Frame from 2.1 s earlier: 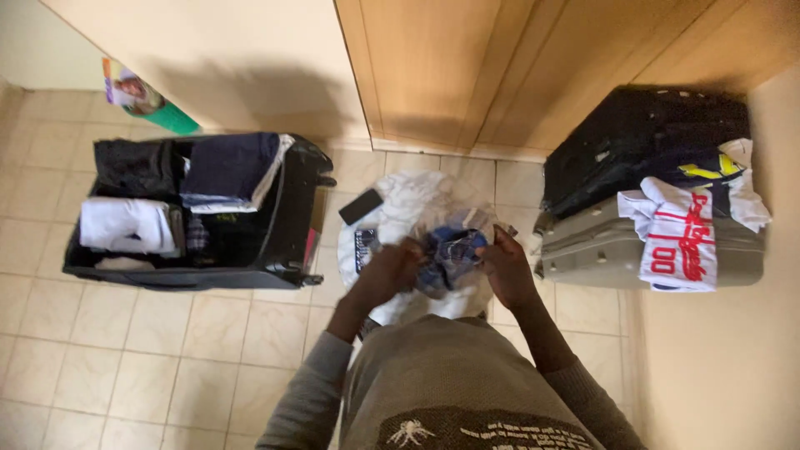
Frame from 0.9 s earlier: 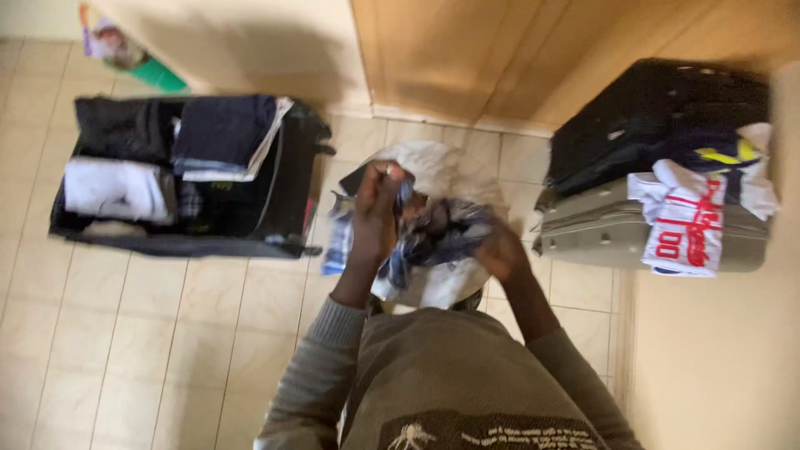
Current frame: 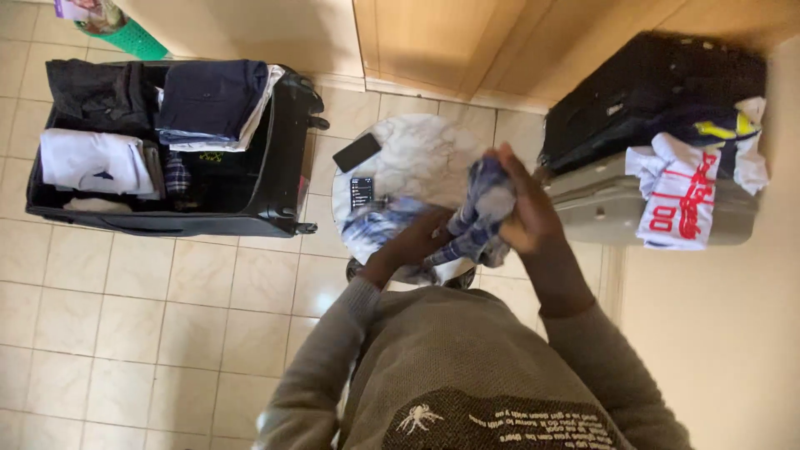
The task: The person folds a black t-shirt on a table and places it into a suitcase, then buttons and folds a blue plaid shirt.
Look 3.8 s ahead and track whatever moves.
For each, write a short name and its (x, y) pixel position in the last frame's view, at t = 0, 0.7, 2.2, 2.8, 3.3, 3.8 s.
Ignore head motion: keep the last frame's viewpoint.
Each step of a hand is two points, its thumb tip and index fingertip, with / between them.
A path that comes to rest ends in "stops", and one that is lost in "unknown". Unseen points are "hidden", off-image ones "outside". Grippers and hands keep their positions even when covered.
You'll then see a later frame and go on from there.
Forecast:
blue plaid shirt: (460, 225) (562, 197) (426, 230) (436, 231) (443, 245) (445, 239)
left hand: (453, 236)/(458, 214) (462, 263)/(461, 246) (445, 258)/(447, 244) (444, 246)/(444, 234) (379, 216)/(381, 212) (384, 211)/(390, 203)
right hand: (523, 155)/(503, 163) (766, 159)/(751, 142) (459, 249)/(454, 241) (462, 246)/(457, 243) (507, 224)/(500, 232) (511, 227)/(506, 227)

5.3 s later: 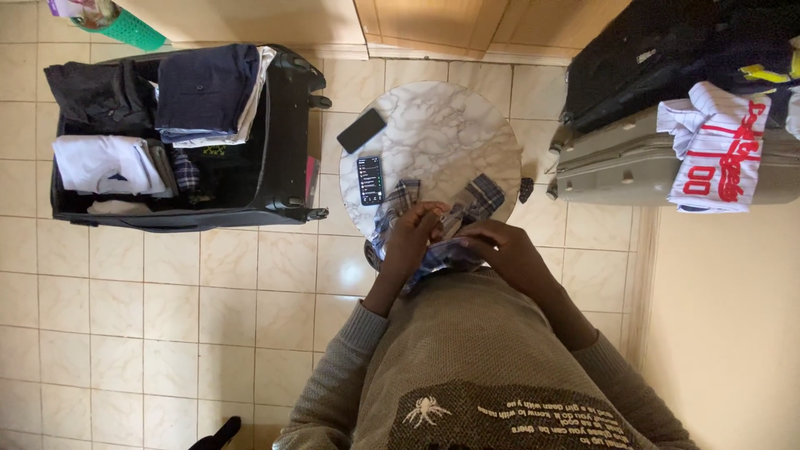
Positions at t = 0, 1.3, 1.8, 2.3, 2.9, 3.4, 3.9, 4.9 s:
blue plaid shirt: (450, 225) (435, 233) (436, 239) (441, 229) (439, 225) (443, 224) (442, 225) (440, 232)
left hand: (436, 211)/(447, 210) (401, 255)/(406, 255) (433, 231)/(443, 225) (441, 240)/(449, 233) (449, 250)/(451, 242) (447, 252)/(455, 251) (449, 261)/(451, 244) (408, 265)/(407, 254)
right hand: (463, 246)/(459, 243) (495, 211)/(483, 210) (459, 242)/(452, 229) (464, 242)/(459, 229) (459, 245)/(457, 232) (465, 245)/(461, 241) (471, 239)/(466, 238) (494, 238)/(489, 230)

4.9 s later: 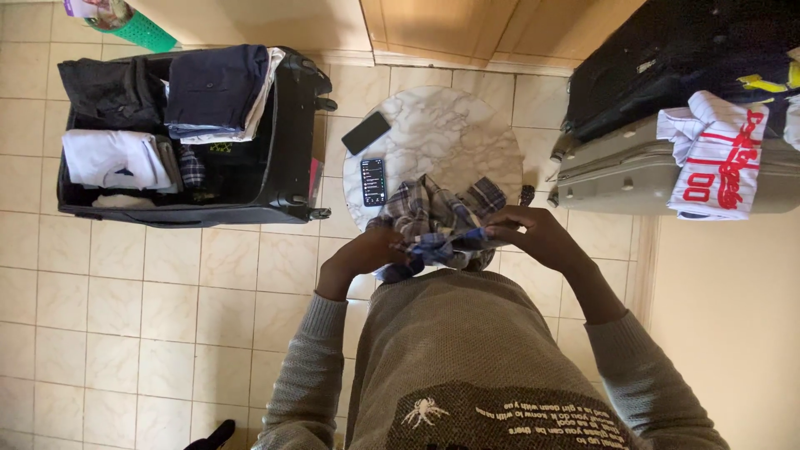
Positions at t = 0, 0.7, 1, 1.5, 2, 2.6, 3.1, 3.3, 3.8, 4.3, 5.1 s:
left hand: (408, 257)/(408, 247) (400, 236)/(402, 231) (405, 226)/(408, 223) (436, 260)/(437, 260) (448, 245)/(448, 251) (457, 256)/(460, 251) (459, 261)/(463, 257) (462, 262)/(465, 259) (464, 262)/(462, 259) (445, 247)/(440, 245) (415, 249)/(415, 243)
right hand: (493, 231)/(488, 224) (508, 211)/(505, 200) (512, 213)/(508, 201) (541, 210)/(535, 202) (467, 258)/(463, 249) (467, 254)/(464, 245) (473, 245)/(468, 248) (469, 247)/(472, 245) (473, 247)/(474, 245) (494, 246)/(492, 241) (499, 237)/(496, 229)

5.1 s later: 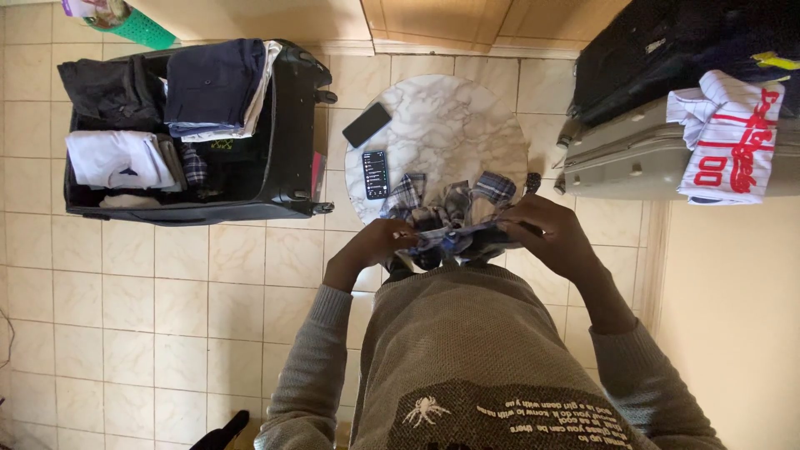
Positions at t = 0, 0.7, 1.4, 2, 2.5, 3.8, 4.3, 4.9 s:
blue plaid shirt: (452, 221) (458, 215) (455, 211) (454, 209) (454, 206) (454, 216) (455, 223) (466, 205)
left hand: (417, 242)/(417, 236) (440, 249)/(445, 244) (450, 243)/(455, 238) (460, 247)/(464, 238) (464, 251)/(467, 244) (437, 239)/(433, 235) (419, 240)/(418, 233) (444, 242)/(450, 235)
right hand: (502, 229)/(498, 221) (550, 186)/(544, 173) (469, 250)/(463, 234) (471, 242)/(472, 236) (472, 239)/(475, 234) (497, 242)/(491, 234) (508, 231)/(509, 218) (554, 220)/(544, 213)

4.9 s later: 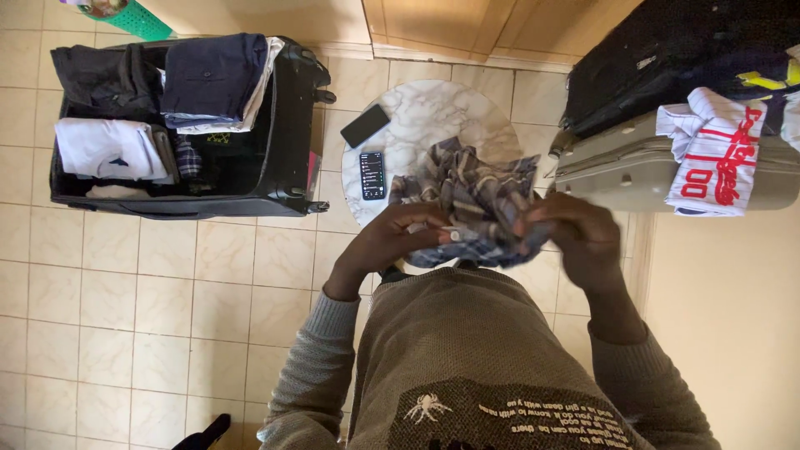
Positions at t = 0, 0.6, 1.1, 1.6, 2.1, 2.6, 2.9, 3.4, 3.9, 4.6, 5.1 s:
blue plaid shirt: (469, 202) (461, 203) (461, 203) (461, 204) (464, 218) (468, 208) (475, 218) (469, 211) (467, 203) stops
left hand: (446, 239)/(451, 232) (461, 240)/(467, 231) (465, 243)/(470, 235) (469, 258)/(472, 247) (438, 248)/(442, 238) (414, 233)/(416, 226) (429, 224)/(435, 219) (464, 230)/(470, 227) (476, 236)/(481, 227) (475, 237)/(485, 236) (478, 237)/(485, 235)
right hand: (555, 219)/(546, 212) (471, 249)/(469, 231) (477, 238)/(479, 233) (480, 241)/(478, 240) (511, 227)/(508, 216) (562, 200)/(567, 186) (573, 198)/(574, 183) (485, 249)/(485, 235) (484, 236)/(486, 219) (494, 239)/(493, 233) (497, 247)/(495, 229)

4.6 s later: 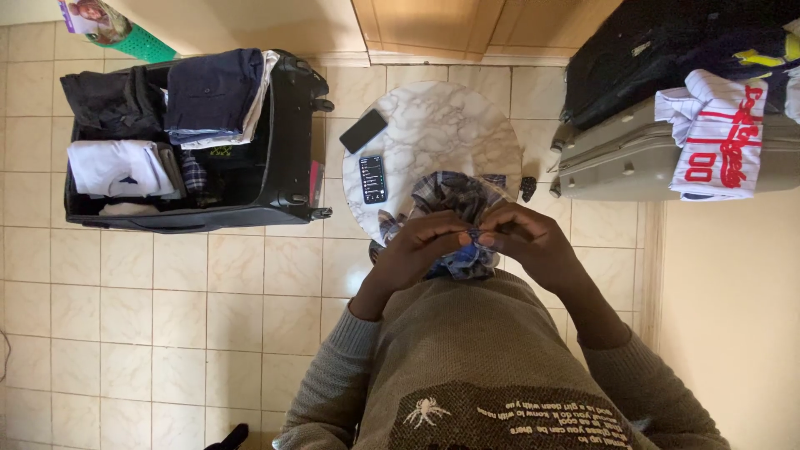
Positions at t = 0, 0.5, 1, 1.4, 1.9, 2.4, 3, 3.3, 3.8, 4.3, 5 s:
blue plaid shirt: (459, 210) (461, 208) (459, 204) (462, 203) (462, 208) (465, 213) (461, 227) (460, 218) stops
left hand: (465, 240)/(476, 238) (468, 239)/(476, 237) (467, 242)/(471, 227) (463, 233)/(470, 218) (458, 233)/(467, 228) (459, 247)/(461, 238) (423, 241)/(425, 237) (420, 246)/(419, 239) (462, 243)/(464, 243) (467, 253)/(468, 235) (471, 260)/(477, 254)
right hand: (486, 240)/(484, 234) (489, 248)/(486, 231) (480, 246)/(483, 227) (478, 237)/(478, 224) (483, 233)/(479, 229) (483, 240)/(480, 234) (511, 223)/(504, 214) (526, 212)/(523, 197) (473, 255)/(464, 241) (475, 249)/(474, 235) (484, 247)/(481, 243)

